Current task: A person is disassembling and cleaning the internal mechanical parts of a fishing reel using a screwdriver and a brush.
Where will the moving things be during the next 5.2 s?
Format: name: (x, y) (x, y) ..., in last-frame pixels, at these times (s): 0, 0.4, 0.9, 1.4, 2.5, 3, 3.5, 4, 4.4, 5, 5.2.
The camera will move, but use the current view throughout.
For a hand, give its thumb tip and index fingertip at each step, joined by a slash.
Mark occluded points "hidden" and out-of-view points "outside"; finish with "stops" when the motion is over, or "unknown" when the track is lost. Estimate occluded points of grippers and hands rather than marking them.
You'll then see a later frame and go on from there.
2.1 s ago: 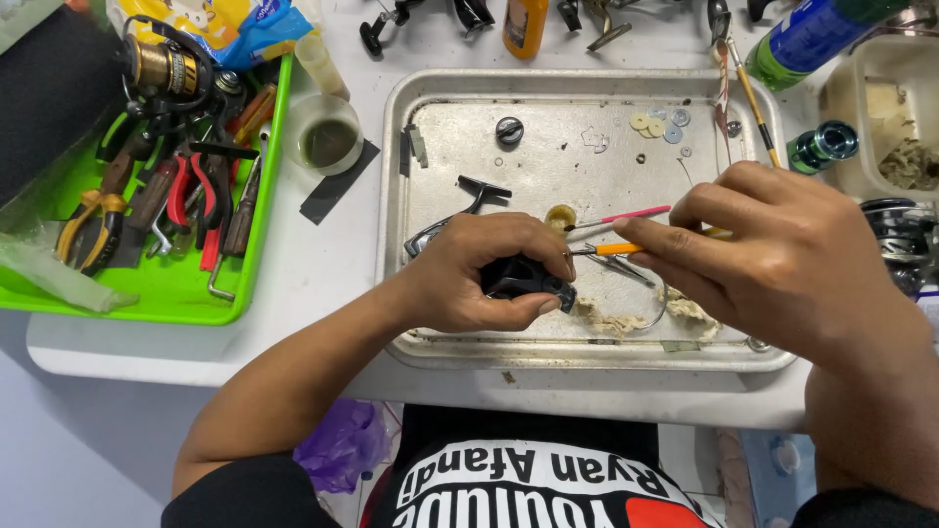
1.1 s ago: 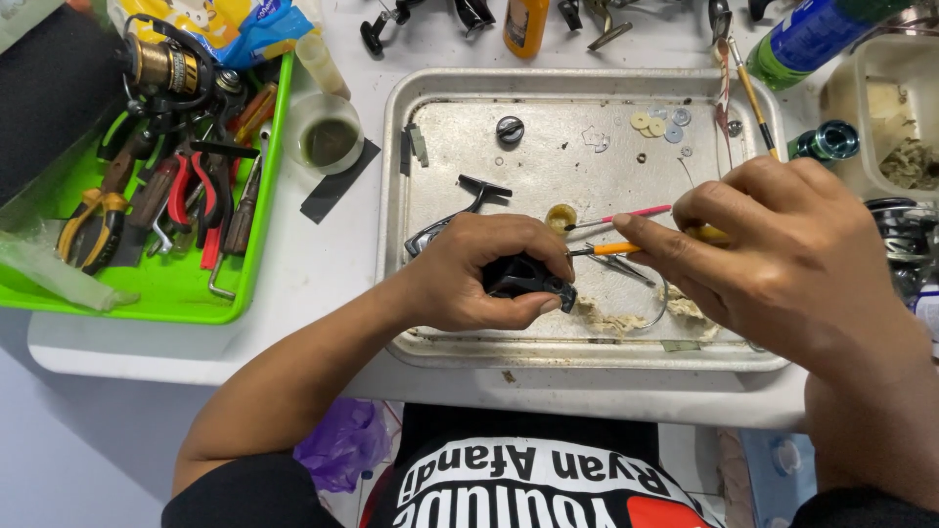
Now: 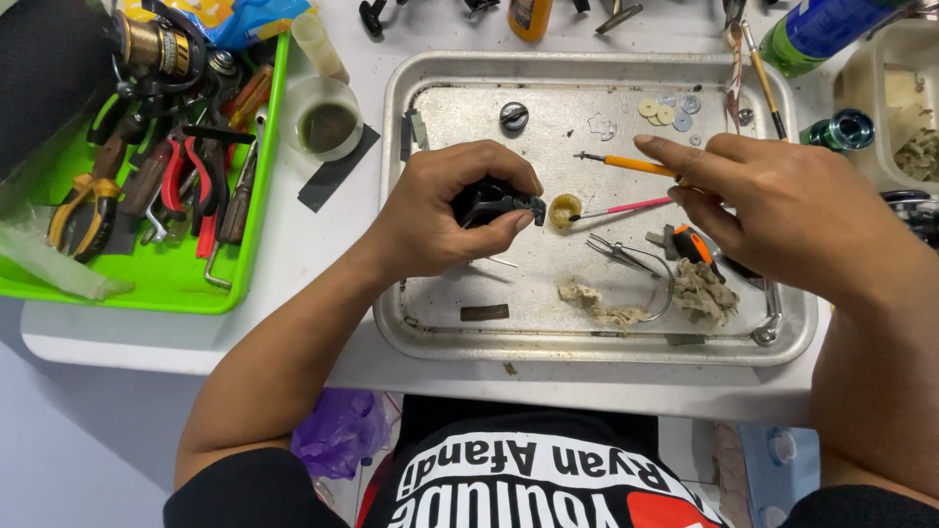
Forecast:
black fishing reel rotor: (493, 204) (512, 230) (512, 234) (508, 225) (506, 215) (507, 215) (507, 214) (513, 227) (515, 230) stops
yellow screwdriver: (675, 173) (649, 204) (646, 208) (685, 194) (637, 201) (638, 200) (665, 201) (683, 225) (678, 231) (670, 244) (667, 245)
left hand: (529, 216)/(532, 192) (544, 247)/(552, 228) (546, 250)/(553, 232) (540, 240)/(546, 218) (533, 222)/(534, 196) (533, 222)/(534, 197) (535, 222)/(535, 198) (540, 234)/(544, 209) (544, 242)/(547, 214) stops
right hand: (685, 197)/(639, 141) (667, 218)/(621, 185) (666, 220)/(620, 184) (694, 221)/(658, 154) (636, 216)/(633, 200) (641, 213)/(639, 198) (663, 205)/(666, 196) (681, 239)/(679, 203) (668, 247)/(666, 212) (661, 260)/(659, 225) (656, 266)/(664, 223)

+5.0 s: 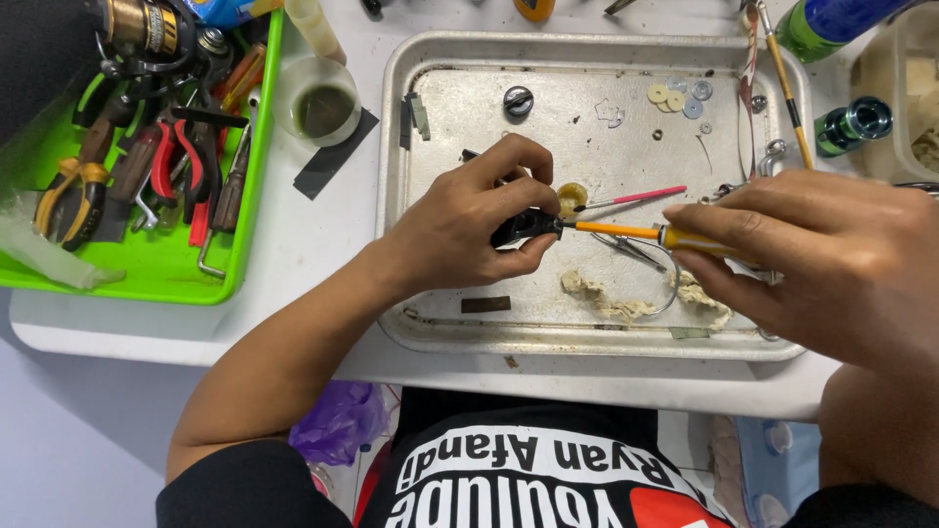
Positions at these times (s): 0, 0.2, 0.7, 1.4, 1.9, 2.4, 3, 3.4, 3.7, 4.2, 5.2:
black fishing reel rotor: (522, 226) (522, 226) (521, 227) (519, 227) (516, 223) (519, 226) (518, 223) (517, 221) (505, 208) (501, 203) (490, 191)
yellow screwdriver: (682, 239) (677, 239) (670, 236) (662, 241) (650, 226) (627, 231) (646, 236) (651, 234) (663, 228) (677, 205) (669, 206)
left hand: (552, 234)/(556, 208) (549, 232)/(551, 210) (546, 226)/(545, 204) (541, 219)/(543, 204) (537, 208)/(536, 197) (538, 206)/(535, 200) (532, 203)/(531, 199) (531, 199)/(532, 198) (535, 201)/(531, 183) (530, 194)/(527, 180) (518, 175)/(509, 161)
right hand: (673, 255)/(672, 219) (666, 261)/(676, 216) (663, 246)/(680, 228) (644, 269)/(672, 217) (632, 224)/(664, 213) (636, 234)/(659, 224) (645, 251)/(661, 222) (641, 241)/(638, 170) (672, 243)/(678, 206) (705, 234)/(722, 159) (725, 220)/(749, 211)

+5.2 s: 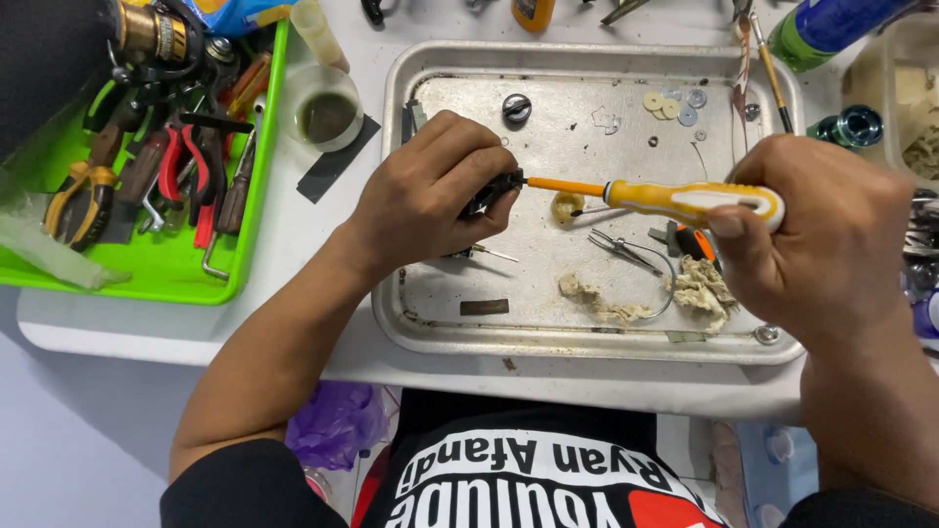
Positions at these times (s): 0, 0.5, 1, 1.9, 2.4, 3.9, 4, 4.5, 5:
black fishing reel rotor: (490, 192) (490, 192) (492, 192) (495, 198) (502, 212) (520, 236) stops
yellow screwdriver: (654, 198) (653, 188) (657, 199) (610, 148) (599, 153) stops
left hand: (517, 177)/(509, 164) (516, 176)/(508, 163) (518, 175)/(510, 163) (535, 198)/(525, 170) (543, 219)/(536, 186) (559, 260)/(544, 206) (559, 260)/(545, 205) (560, 263)/(545, 209) (560, 267)/(550, 213)
right hand: (718, 221)/(743, 213) (719, 210)/(747, 155) (691, 220)/(735, 195) (655, 172)/(653, 140) (625, 218)/(620, 199) (659, 249)/(639, 234) (662, 247)/(638, 235) (668, 237)/(635, 230) (680, 230)/(646, 224)

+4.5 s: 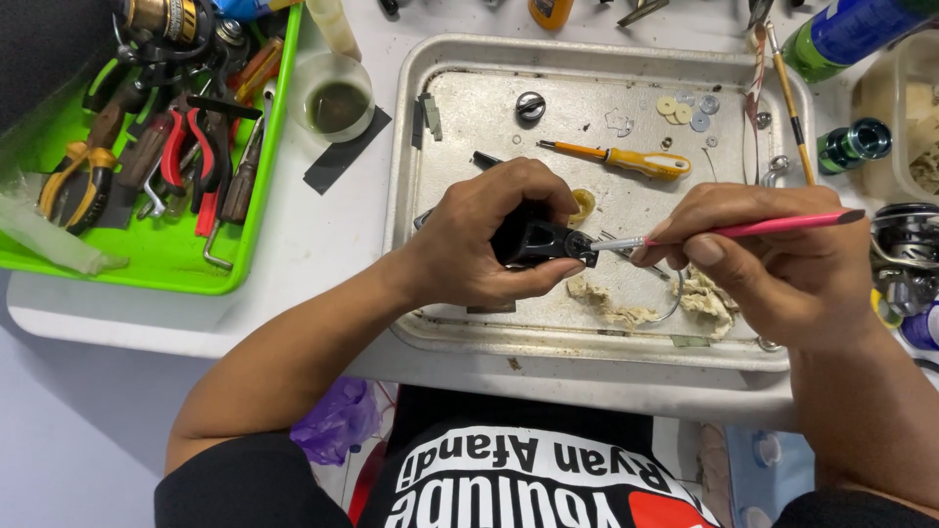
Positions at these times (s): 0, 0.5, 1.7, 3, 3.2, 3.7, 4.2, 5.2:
black fishing reel rotor: (537, 241) (540, 244) (549, 256) (548, 254) (549, 254) (545, 249) (546, 251) (543, 242)
left hand: (577, 266)/(566, 210) (577, 270)/(571, 214) (588, 274)/(581, 230) (586, 277)/(585, 226) (585, 274)/(582, 227) stops
right hand: (690, 243)/(656, 235) (703, 236)/(666, 229) (681, 262)/(651, 253) (675, 277)/(650, 272) (672, 277)/(647, 273) (678, 272)/(657, 270) (690, 267)/(660, 260) (732, 250)/(705, 249)

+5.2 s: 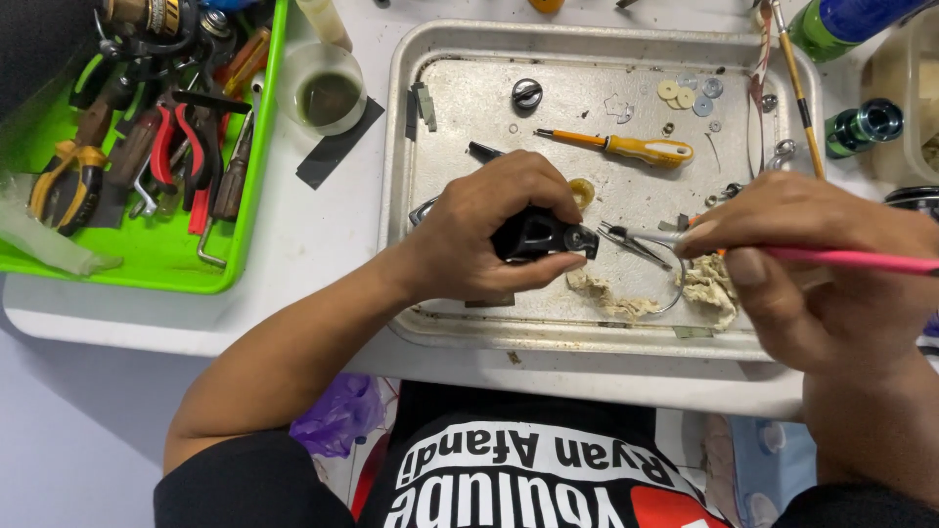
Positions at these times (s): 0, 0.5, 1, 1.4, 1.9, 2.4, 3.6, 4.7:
black fishing reel rotor: (538, 236) (518, 190) (520, 194) (521, 196) (531, 219) (539, 242) stops
pink-handled brush: (778, 254) (629, 171) (630, 173) (629, 177) (746, 163) (700, 188) (740, 236) (736, 269)
left hand: (581, 261)/(574, 218) (562, 198)/(539, 166) (563, 202)/(544, 169) (569, 208)/(546, 175) (577, 241)/(559, 200) (580, 271)/(575, 223) stops
right hand: (734, 243)/(706, 242) (607, 186)/(603, 172) (613, 189)/(597, 180) (610, 193)/(595, 182) (725, 170)/(707, 162) (703, 190)/(679, 178) (687, 240)/(678, 231) (679, 259)/(670, 256)

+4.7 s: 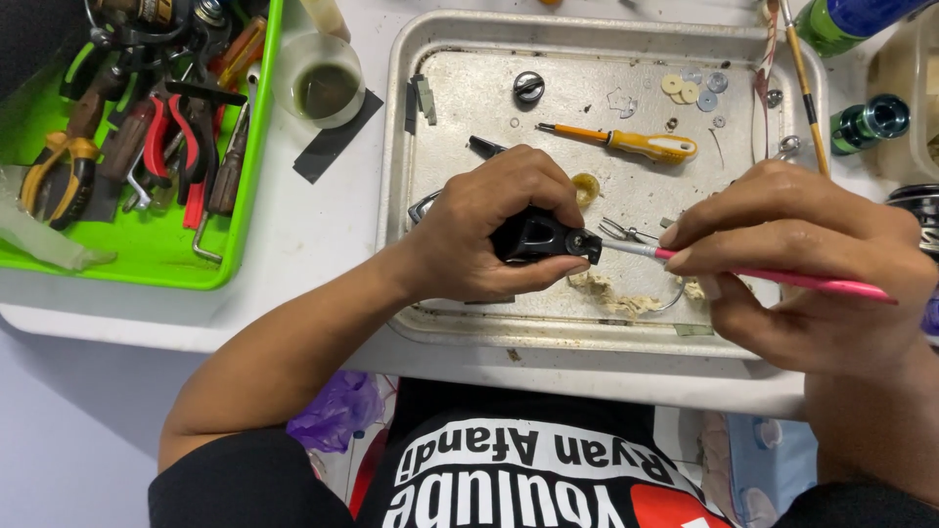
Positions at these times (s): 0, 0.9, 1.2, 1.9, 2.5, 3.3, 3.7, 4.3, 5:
pink-handled brush: (742, 270) (745, 265) (736, 268) (734, 279) (768, 272) (747, 284) (731, 281) (740, 287) (748, 287)
left hand: (584, 264)/(575, 221) (585, 268)/(578, 226) (586, 271)/(580, 226) (585, 270)/(578, 224) (577, 279)/(565, 196) (578, 275)/(573, 195) (581, 276)/(578, 196) (580, 276)/(580, 198) (580, 279)/(581, 203)
right hand: (684, 259)/(675, 257) (684, 255)/(675, 252) (676, 258)/(666, 257) (685, 255)/(664, 262) (722, 275)/(707, 257) (685, 274)/(679, 260) (672, 266)/(664, 255) (682, 271)/(672, 265) (686, 274)/(682, 268)

